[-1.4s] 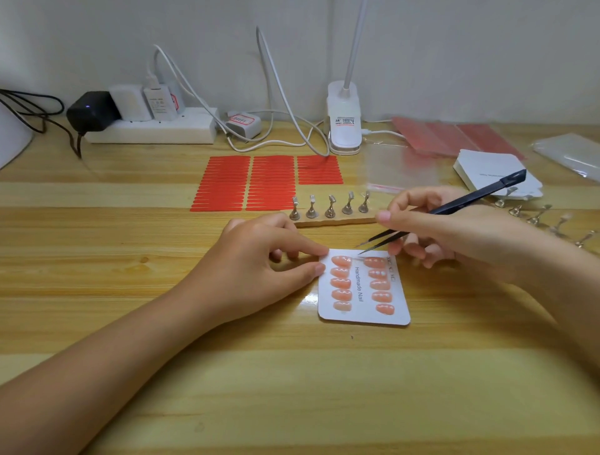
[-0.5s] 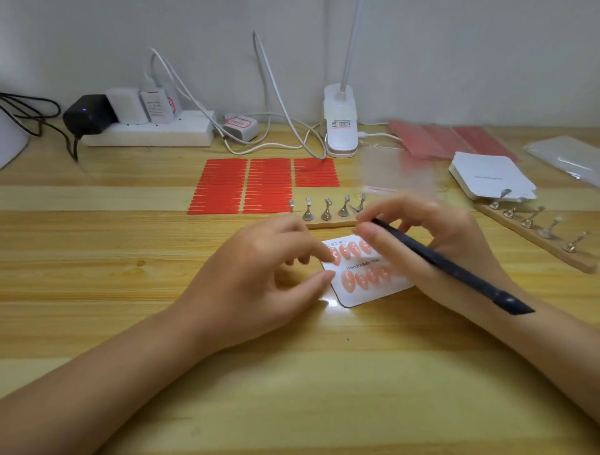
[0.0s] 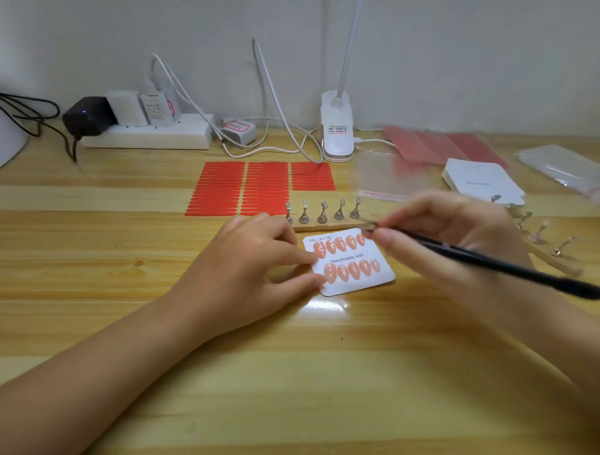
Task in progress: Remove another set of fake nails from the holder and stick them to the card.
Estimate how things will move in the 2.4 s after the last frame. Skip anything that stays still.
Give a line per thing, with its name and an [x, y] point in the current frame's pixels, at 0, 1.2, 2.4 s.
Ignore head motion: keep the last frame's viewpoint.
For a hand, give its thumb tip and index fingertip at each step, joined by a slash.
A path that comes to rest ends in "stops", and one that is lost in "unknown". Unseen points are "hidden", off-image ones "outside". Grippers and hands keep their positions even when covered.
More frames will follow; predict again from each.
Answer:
black tweezers: [483, 261] [431, 292] [432, 339]
left hand: [329, 280]/[324, 266] [333, 285]/[324, 259] [338, 289]/[326, 257]
right hand: [376, 237]/[377, 227] [347, 275]/[352, 284] [351, 285]/[367, 295]

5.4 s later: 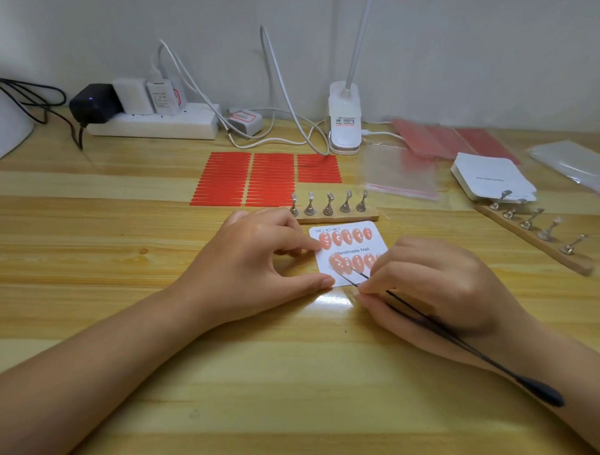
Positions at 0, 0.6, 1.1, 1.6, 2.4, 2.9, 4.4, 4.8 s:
black tweezers: [450, 336] [406, 280] [407, 288] [404, 290] [404, 296] [399, 299] [496, 196] [467, 242]
right hand: [360, 279]/[368, 285] [326, 260]/[339, 233] [330, 265]/[352, 249] [330, 270]/[352, 252] [329, 271]/[352, 255] [333, 266]/[348, 259] [481, 131]/[378, 178] [390, 219]/[401, 242]

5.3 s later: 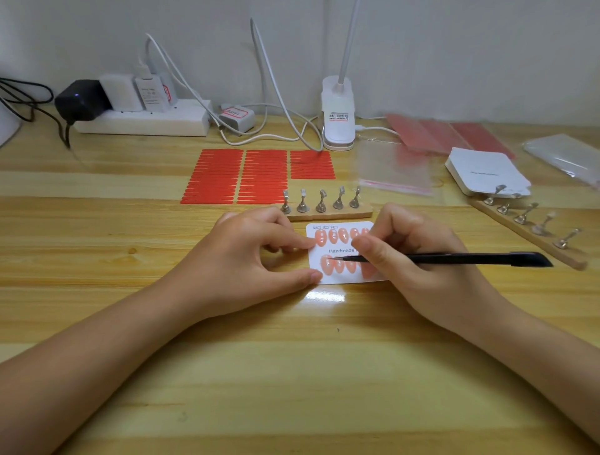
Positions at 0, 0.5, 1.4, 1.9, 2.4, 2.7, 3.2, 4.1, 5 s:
black tweezers: [441, 259] [437, 258] [438, 251] [485, 235] [442, 240] [444, 243] [453, 229] [482, 227] [464, 232]
left hand: [327, 277]/[326, 244] [326, 277]/[328, 243] [328, 277]/[324, 279] [327, 278]/[325, 277] [326, 277]/[323, 277] [326, 276]/[319, 278] [326, 277]/[316, 279] stops
right hand: [357, 235]/[376, 258] [350, 237]/[377, 265] [360, 231]/[380, 259] [399, 201]/[425, 241] [365, 232]/[390, 252] [365, 234]/[388, 254] [386, 208]/[409, 237] [404, 207]/[438, 234] [387, 222]/[422, 246]

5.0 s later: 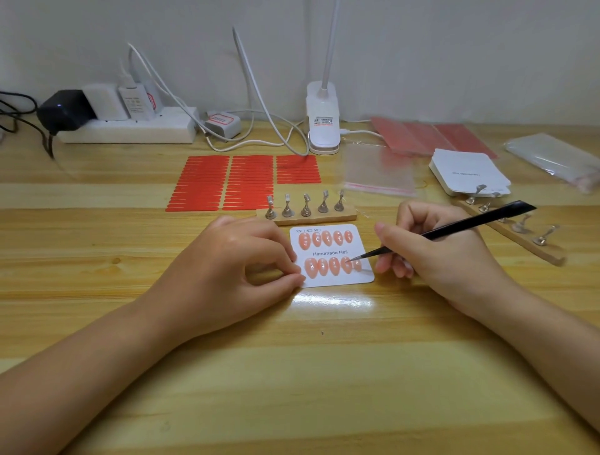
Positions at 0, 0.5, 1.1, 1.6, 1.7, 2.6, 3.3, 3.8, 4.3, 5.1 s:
black tweezers: [442, 232] [459, 227] [456, 229] [454, 229] [454, 228] [410, 255] [425, 266] [438, 271] stops
left hand: [305, 278]/[298, 285] [306, 278]/[299, 284] [309, 277]/[300, 283] [308, 278]/[299, 284] [308, 278]/[299, 284] [306, 276]/[301, 279] [307, 275]/[302, 276] stops
right hand: [369, 224]/[402, 247] [390, 226]/[416, 248] [385, 229]/[414, 243] [386, 229]/[415, 244] [386, 227]/[415, 243] [403, 236]/[385, 229] [433, 254]/[415, 237] [407, 199]/[386, 195] [385, 194]/[374, 180] [394, 178]/[384, 167]

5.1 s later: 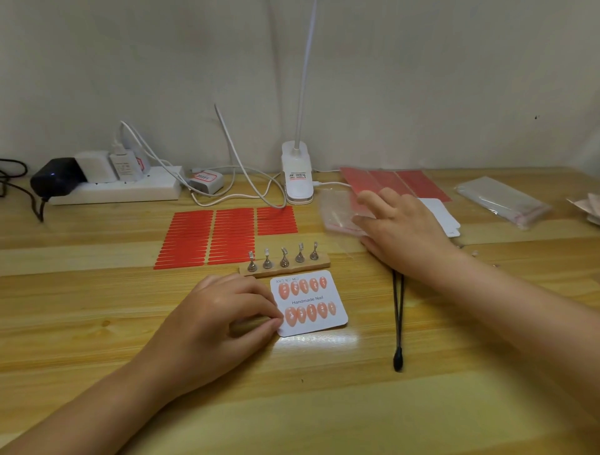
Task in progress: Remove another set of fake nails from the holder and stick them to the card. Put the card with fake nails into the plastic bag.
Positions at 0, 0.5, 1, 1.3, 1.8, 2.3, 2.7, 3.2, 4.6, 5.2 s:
white card with pink fake nails: [308, 302] [308, 302] [308, 302] [308, 303] [303, 304] [303, 304] [303, 304] [303, 304] [334, 282] [333, 211]
clear plastic bag: [352, 212] [351, 210] [350, 212] [371, 195] [308, 209] [278, 322] [276, 325] [282, 316] [258, 327] [266, 332]
left hand: [282, 323]/[285, 324] [281, 322]/[282, 324] [283, 322]/[284, 323] [284, 322]/[285, 324] [254, 260]/[245, 221] [271, 303]/[261, 302] [265, 300]/[268, 317] [286, 391]/[292, 297] [228, 324]/[235, 321] [270, 342]/[269, 329]
right hand: [361, 227]/[352, 216] [374, 224]/[365, 229] [359, 230]/[362, 230] [367, 197]/[372, 202] [343, 228]/[340, 217] [292, 285]/[285, 275] [290, 289]/[293, 298] [289, 294]/[287, 299] [339, 273]/[340, 280] [357, 232]/[340, 209]

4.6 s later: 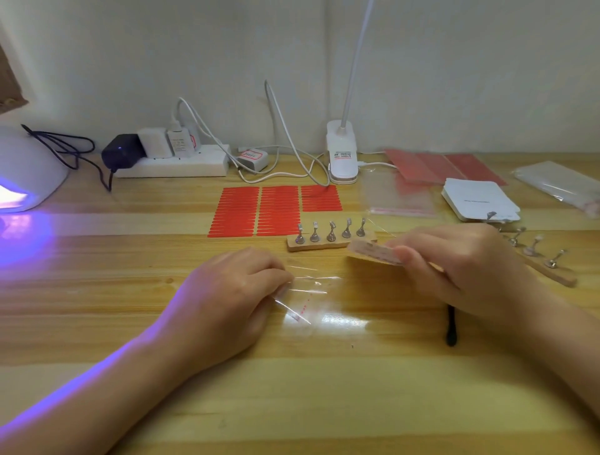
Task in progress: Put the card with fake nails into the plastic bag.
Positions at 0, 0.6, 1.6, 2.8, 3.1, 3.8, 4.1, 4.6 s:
white card with pink fake nails: [386, 255] [395, 178] [385, 289] [364, 291] [348, 293] [333, 287] [328, 282] [336, 275]
clear plastic bag: [305, 296] [314, 300] [316, 299] [317, 295] [312, 295] [325, 297] [326, 302] [328, 306]
left hand: [281, 288]/[285, 287] [324, 306]/[318, 297] [315, 289]/[323, 293] [313, 286]/[321, 292] [316, 286]/[328, 287] [325, 285]/[331, 281] [333, 287]/[339, 270] [306, 268]/[320, 252]
right hand: [395, 244]/[391, 254] [423, 197]/[402, 176] [395, 283]/[369, 248] [384, 295]/[356, 289] [375, 292]/[345, 294] [357, 305]/[351, 281] [345, 300]/[356, 289] [382, 288]/[379, 269]

